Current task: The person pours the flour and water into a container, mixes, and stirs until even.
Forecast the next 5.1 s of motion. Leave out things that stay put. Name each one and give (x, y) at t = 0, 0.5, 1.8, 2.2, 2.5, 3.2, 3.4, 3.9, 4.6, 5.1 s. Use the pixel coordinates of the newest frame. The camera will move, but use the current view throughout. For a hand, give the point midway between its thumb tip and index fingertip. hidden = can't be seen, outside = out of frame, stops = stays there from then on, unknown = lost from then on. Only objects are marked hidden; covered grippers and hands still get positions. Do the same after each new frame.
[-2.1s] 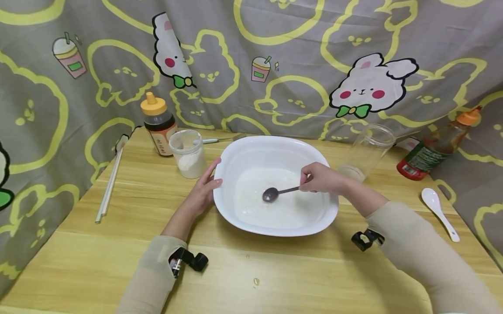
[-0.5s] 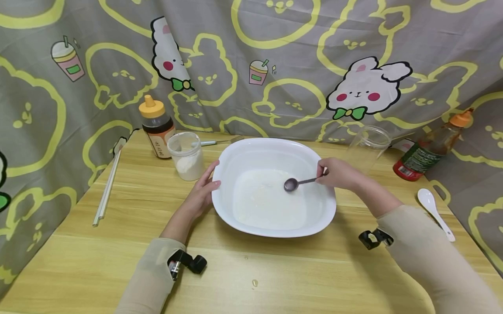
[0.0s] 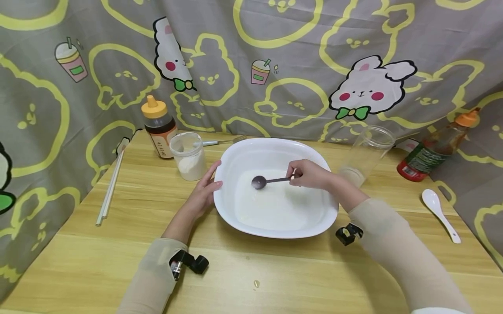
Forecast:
dark metal spoon: (274, 181) (295, 182) (299, 173) (271, 179) (273, 202) (297, 171) (282, 170) (270, 200) (298, 172) (269, 194)
right hand: (291, 182) (311, 182) (314, 173) (288, 180) (294, 198) (311, 172) (297, 173) (291, 197) (310, 174) (289, 195)

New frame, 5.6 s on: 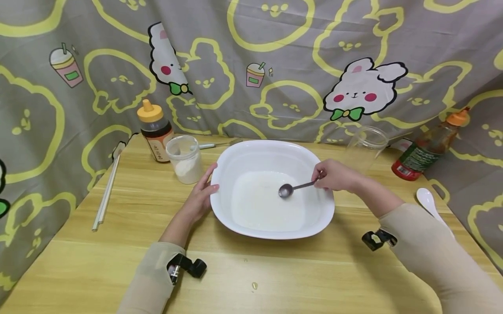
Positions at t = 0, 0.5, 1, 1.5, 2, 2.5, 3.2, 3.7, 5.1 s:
dark metal spoon: (299, 187) (278, 186) (287, 175) (259, 201) (302, 200) (282, 176) (290, 206) (292, 173) (295, 178)
right hand: (315, 186) (296, 186) (300, 177) (278, 200) (321, 196) (297, 178) (308, 202) (305, 176) (310, 178)

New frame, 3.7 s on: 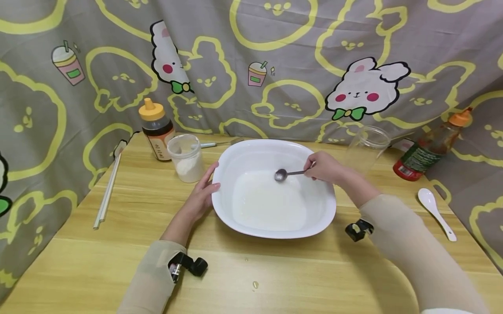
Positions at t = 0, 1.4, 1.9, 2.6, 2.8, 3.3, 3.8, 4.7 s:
dark metal spoon: (294, 173) (297, 177) (272, 191) (276, 185) (280, 193) (291, 180) (283, 201) (265, 177)
right hand: (307, 175) (312, 178) (291, 189) (293, 186) (299, 192) (305, 181) (303, 198) (278, 180)

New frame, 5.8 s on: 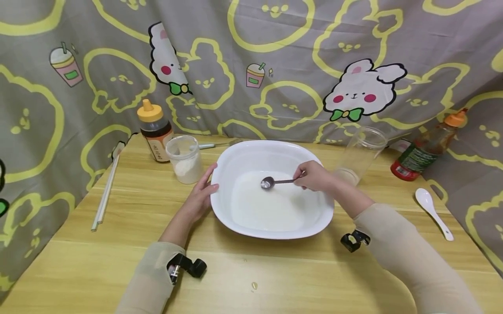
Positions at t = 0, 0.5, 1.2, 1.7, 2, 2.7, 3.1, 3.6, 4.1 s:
dark metal spoon: (281, 181) (268, 206) (277, 185) (262, 212) (291, 214) (280, 175) (268, 197) (290, 183) (285, 195)
right hand: (295, 183) (288, 202) (293, 186) (281, 208) (310, 207) (292, 179) (286, 196) (304, 186) (305, 194)

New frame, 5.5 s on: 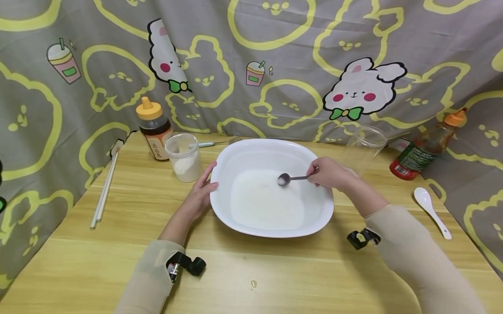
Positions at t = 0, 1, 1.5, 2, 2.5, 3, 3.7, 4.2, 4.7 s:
dark metal spoon: (296, 178) (291, 212) (305, 180) (262, 183) (277, 215) (312, 189) (265, 180) (270, 212) (310, 198)
right hand: (310, 180) (310, 205) (318, 181) (276, 187) (297, 209) (328, 186) (276, 184) (290, 208) (326, 193)

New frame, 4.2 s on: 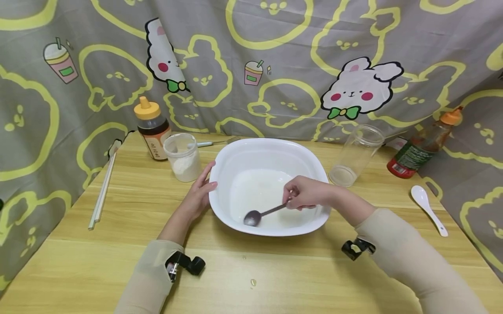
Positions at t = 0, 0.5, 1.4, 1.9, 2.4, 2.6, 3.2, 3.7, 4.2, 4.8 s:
dark metal spoon: (269, 211) (309, 197) (254, 194) (287, 213) (308, 187) (300, 177) (255, 185) (274, 211) (298, 182) (256, 183)
right hand: (288, 207) (324, 192) (270, 195) (305, 205) (324, 181) (314, 177) (269, 188) (295, 206) (312, 183) (269, 187)

